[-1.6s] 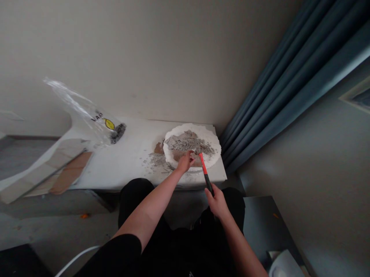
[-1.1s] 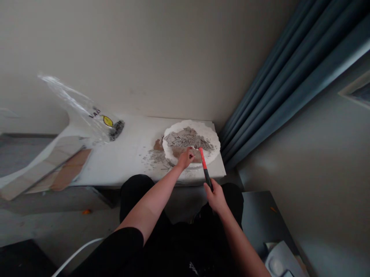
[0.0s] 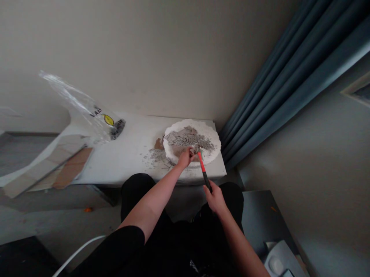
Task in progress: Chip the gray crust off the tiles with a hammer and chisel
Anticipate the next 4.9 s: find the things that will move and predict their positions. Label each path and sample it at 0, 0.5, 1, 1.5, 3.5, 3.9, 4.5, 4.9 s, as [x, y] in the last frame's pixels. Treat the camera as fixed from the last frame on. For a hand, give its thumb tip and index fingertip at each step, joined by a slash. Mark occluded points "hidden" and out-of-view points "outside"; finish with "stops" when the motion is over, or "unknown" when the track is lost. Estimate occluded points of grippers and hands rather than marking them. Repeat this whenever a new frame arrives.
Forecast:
claw hammer with red and black handle: [203, 170] [202, 172] [206, 171] [213, 173] [212, 173] [212, 173] [209, 171] [207, 169]
small thin metal chisel: [192, 155] [172, 152] hidden hidden [193, 153] stops
left hand: [194, 157]/[193, 149] [173, 152]/[172, 145] [165, 168]/[166, 168] [166, 168]/[168, 168] [196, 154]/[196, 155] [196, 154]/[196, 154] [196, 155]/[197, 151] [196, 156]/[196, 148]
right hand: [205, 185]/[203, 181] [203, 188]/[202, 182] [206, 186]/[204, 185] [211, 188]/[210, 188] stops

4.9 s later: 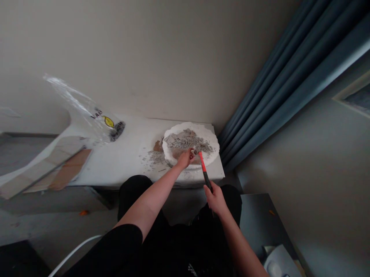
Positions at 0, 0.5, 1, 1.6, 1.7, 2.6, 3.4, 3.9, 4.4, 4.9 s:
small thin metal chisel: [193, 154] [192, 155] [192, 154] [192, 155] [192, 155] hidden [181, 152] [194, 154] stops
left hand: [194, 158]/[194, 150] [194, 158]/[194, 151] [194, 158]/[194, 151] [193, 159]/[194, 152] [193, 159]/[194, 152] [160, 162]/[160, 160] [181, 152]/[182, 151] [196, 155]/[196, 156] stops

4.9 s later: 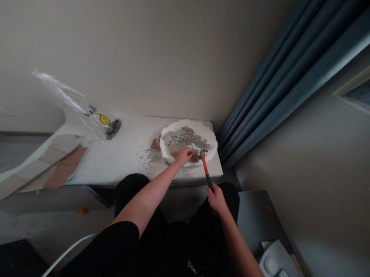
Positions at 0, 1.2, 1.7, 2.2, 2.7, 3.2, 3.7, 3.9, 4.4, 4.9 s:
small thin metal chisel: [193, 153] [191, 153] [171, 153] [167, 152] [163, 152] [190, 150] [192, 154] stops
left hand: [193, 155]/[194, 155] [193, 157]/[193, 150] [173, 152]/[171, 146] [166, 168]/[165, 169] [165, 152]/[164, 147] [192, 151]/[192, 150] [194, 155]/[193, 155] [194, 155]/[193, 155] [194, 155]/[193, 155] [194, 156]/[193, 150]

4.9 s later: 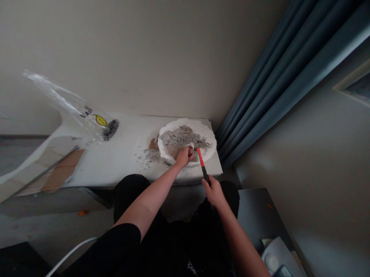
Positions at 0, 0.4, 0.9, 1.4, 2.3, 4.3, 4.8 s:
claw hammer with red and black handle: [203, 166] [207, 165] [205, 168] [200, 171] [209, 169] stops
left hand: [193, 155]/[192, 149] [193, 156]/[192, 150] [193, 156]/[192, 150] [193, 157]/[191, 149] [165, 169]/[168, 166] unknown
right hand: [204, 180]/[202, 180] [206, 180]/[204, 180] [204, 182]/[202, 181] [201, 184]/[199, 183] [207, 182]/[206, 183] [211, 186]/[213, 185] unknown

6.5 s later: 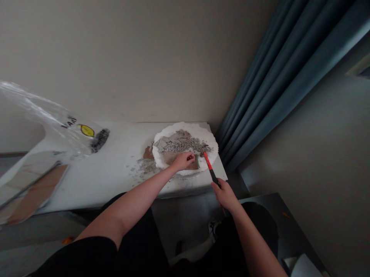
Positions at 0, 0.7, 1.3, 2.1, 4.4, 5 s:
claw hammer with red and black handle: [211, 169] [211, 170] [208, 175] [210, 175] [207, 177] [213, 177]
left hand: [194, 160]/[194, 161] [194, 161]/[195, 160] [194, 162]/[193, 154] [194, 163]/[194, 155] [159, 164]/[155, 161] [193, 158]/[193, 156]
right hand: [212, 183]/[211, 184] [211, 183]/[211, 186] [212, 193]/[209, 191] [213, 194]/[210, 193] [210, 194]/[208, 195] [215, 192]/[213, 193]

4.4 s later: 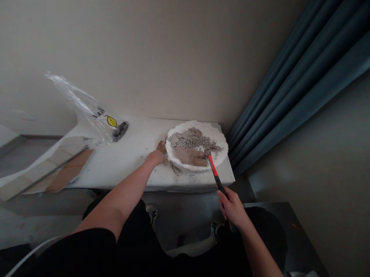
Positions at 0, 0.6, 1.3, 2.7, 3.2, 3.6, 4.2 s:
left hand: [170, 158]/[166, 155] [203, 155]/[203, 153] [205, 157]/[204, 157] [205, 158]/[204, 158] [205, 159]/[204, 158] [205, 159]/[205, 154] [205, 160]/[205, 153]

